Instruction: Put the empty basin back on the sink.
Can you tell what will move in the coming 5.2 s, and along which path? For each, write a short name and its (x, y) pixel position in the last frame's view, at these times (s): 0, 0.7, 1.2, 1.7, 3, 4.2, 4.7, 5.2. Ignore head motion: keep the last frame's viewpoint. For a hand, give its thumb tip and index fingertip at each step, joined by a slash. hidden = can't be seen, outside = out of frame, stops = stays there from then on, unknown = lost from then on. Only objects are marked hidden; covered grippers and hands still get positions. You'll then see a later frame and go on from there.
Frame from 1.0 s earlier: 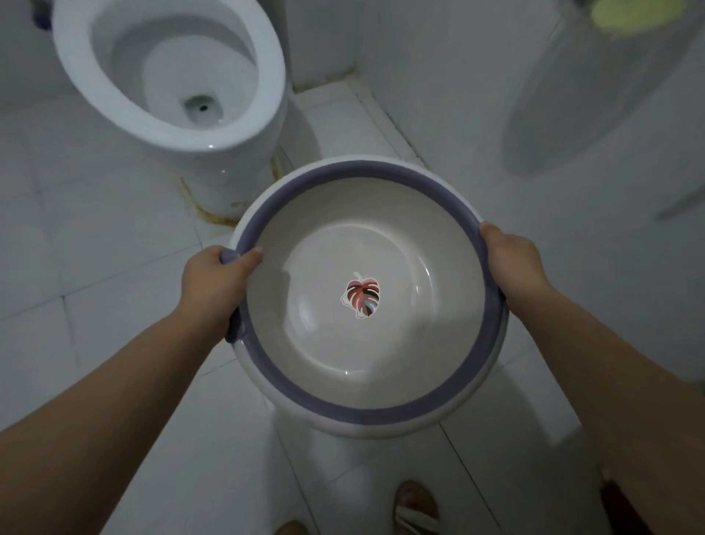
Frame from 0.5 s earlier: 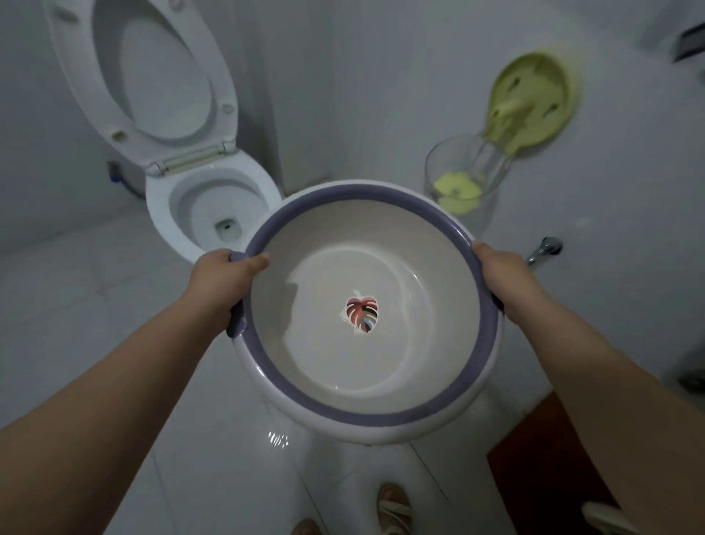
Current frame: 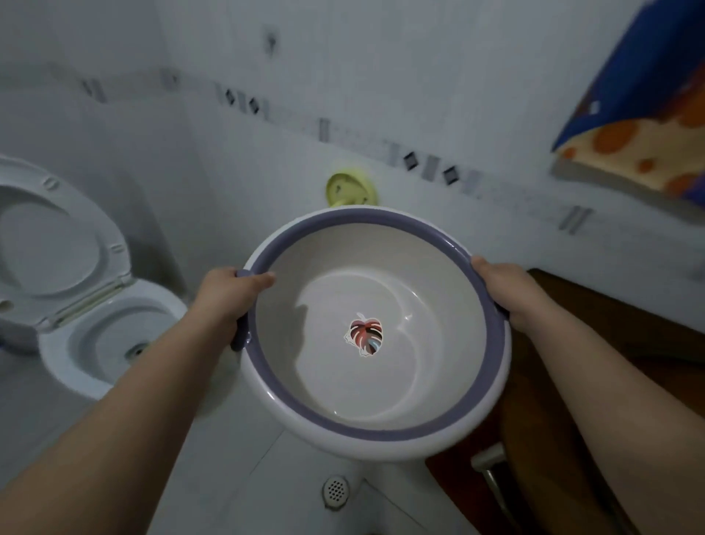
white plastic basin with purple rim: (372, 332) (659, 409) outside outside outside outside stops
left hand: (274, 273)/(262, 286) (561, 282)/(545, 290) (654, 345)/(634, 354) (639, 357)/(629, 371) (642, 394)/(628, 394) (600, 407)/(586, 381) (603, 401)/(606, 369) (611, 399)/(607, 372)
right hand: (472, 253)/(467, 279) outside outside outside outside outside outside outside

